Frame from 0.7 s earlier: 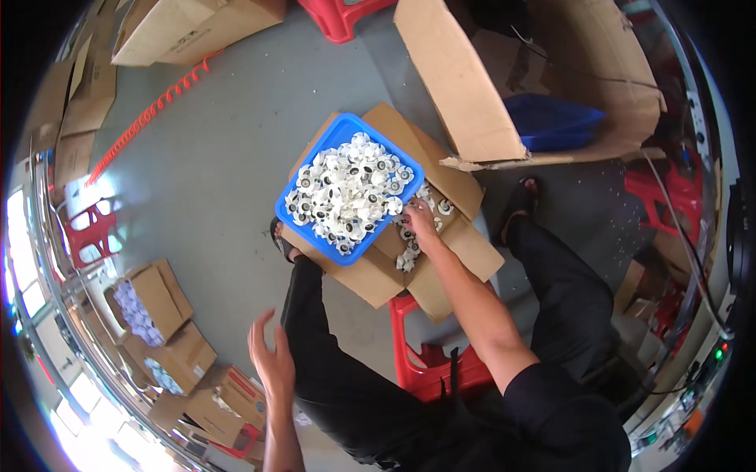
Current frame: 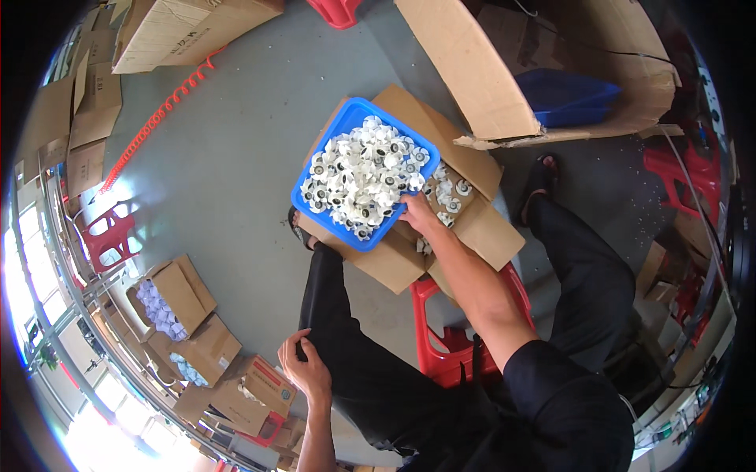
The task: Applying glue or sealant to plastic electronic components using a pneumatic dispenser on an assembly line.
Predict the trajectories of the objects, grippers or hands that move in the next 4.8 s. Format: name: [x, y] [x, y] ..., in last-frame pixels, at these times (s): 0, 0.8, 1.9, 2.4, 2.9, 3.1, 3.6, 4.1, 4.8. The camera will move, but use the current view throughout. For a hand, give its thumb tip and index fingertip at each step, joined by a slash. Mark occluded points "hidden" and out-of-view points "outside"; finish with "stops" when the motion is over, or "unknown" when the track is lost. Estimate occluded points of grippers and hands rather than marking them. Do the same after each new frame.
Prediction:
blue tray of white plastic parts: [365, 175] [363, 225] hidden hidden hidden hidden hidden hidden hidden
left hand: [303, 341]/[306, 335] [263, 319]/[271, 286] unknown
right hand: [397, 199]/[397, 182] [411, 280]/[404, 240] unknown

